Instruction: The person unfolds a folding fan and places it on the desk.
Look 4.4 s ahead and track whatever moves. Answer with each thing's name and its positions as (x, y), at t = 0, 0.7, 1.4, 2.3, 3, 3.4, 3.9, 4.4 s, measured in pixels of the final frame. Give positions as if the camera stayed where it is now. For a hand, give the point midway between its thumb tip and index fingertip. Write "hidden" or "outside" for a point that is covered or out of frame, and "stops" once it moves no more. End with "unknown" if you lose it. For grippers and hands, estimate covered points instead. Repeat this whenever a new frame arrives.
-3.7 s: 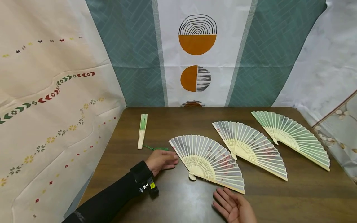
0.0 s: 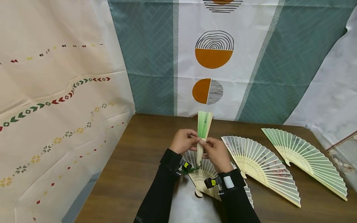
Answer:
green folding fan with tassel: (202, 135) (205, 133) (206, 129) (209, 124) (210, 121) (211, 119) (212, 117) (214, 115)
left hand: (199, 138) (199, 137) (196, 133) (193, 130) (193, 127) (192, 126) stops
right hand: (198, 141) (203, 140) (208, 137) (214, 133) (217, 133) (220, 132) (223, 131) (226, 131)

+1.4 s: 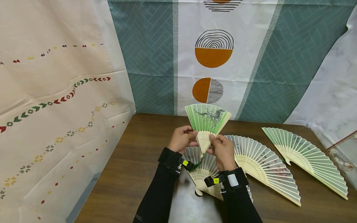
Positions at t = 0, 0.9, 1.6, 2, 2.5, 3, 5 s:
green folding fan with tassel: (206, 128) (208, 123) (209, 120) (210, 118) (211, 116) (212, 114) (170, 115)
left hand: (196, 132) (193, 129) (193, 126) (191, 125) stops
right hand: (208, 136) (214, 133) (217, 132) (220, 131) (223, 131) (226, 130) (186, 129)

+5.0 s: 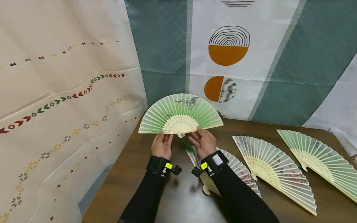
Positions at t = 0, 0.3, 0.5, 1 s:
green folding fan with tassel: (180, 113) (172, 123) (170, 125) (170, 126)
right hand: (196, 128) (187, 129) (185, 129) (184, 131)

